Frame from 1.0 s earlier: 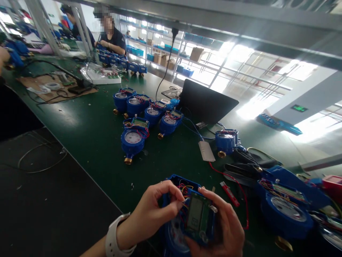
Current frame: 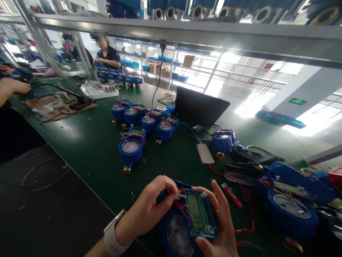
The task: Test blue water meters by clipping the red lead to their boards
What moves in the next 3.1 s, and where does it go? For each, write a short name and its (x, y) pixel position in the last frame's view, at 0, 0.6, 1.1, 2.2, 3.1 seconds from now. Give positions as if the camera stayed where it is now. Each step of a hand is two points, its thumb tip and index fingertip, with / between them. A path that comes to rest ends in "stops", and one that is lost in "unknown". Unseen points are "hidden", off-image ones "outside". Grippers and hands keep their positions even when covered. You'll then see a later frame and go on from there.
left hand: (175, 194)/(177, 199) (170, 176)/(172, 174) (174, 183)/(174, 185) (171, 176)/(172, 181) (174, 184)/(174, 177)
right hand: (201, 236)/(213, 184) (205, 203)/(207, 175) (205, 203)/(207, 175) (201, 208)/(205, 175) outside/(232, 219)

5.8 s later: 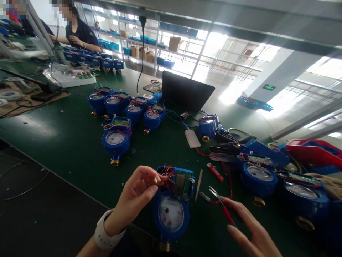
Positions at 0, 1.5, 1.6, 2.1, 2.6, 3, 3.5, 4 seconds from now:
left hand: (156, 184)/(155, 178) (164, 163)/(165, 168) (163, 162)/(164, 167) (162, 169)/(163, 173) (159, 201)/(157, 194) (167, 184)/(163, 164) (170, 188)/(167, 167) (172, 189)/(168, 167)

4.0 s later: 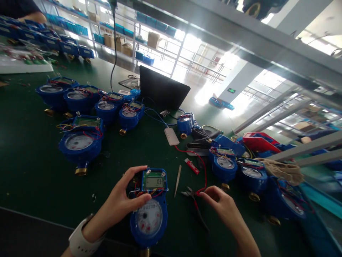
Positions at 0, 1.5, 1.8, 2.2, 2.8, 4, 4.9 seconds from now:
red test lead with clip: (205, 170) (200, 163) (210, 158) (202, 153) (189, 146) (184, 143) (185, 143)
right hand: (201, 192)/(202, 194) (195, 186)/(189, 177) (198, 183)/(196, 176) (189, 179)/(181, 174) (174, 184)/(167, 183) (169, 179)/(164, 182) (170, 179)/(164, 182)

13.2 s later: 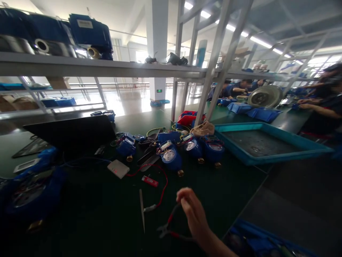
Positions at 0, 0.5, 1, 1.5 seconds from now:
blue water meter with LCD board: (170, 157) (175, 163) (151, 208) outside
right hand: (181, 197)/(176, 198) (173, 150)/(172, 151) (160, 197)/(157, 194) outside/(119, 254)

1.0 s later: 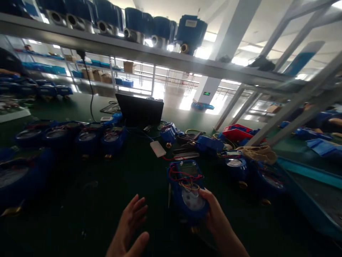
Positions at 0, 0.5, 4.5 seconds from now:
blue water meter with LCD board: (188, 193) (142, 218) (140, 217)
red and black cutting pliers: (193, 221) (193, 221) (182, 240)
left hand: (142, 230)/(132, 198) (133, 246)/(125, 212) (128, 232)/(133, 237)
right hand: (196, 189)/(190, 185) (152, 216)/(150, 208) (183, 256)/(173, 234)

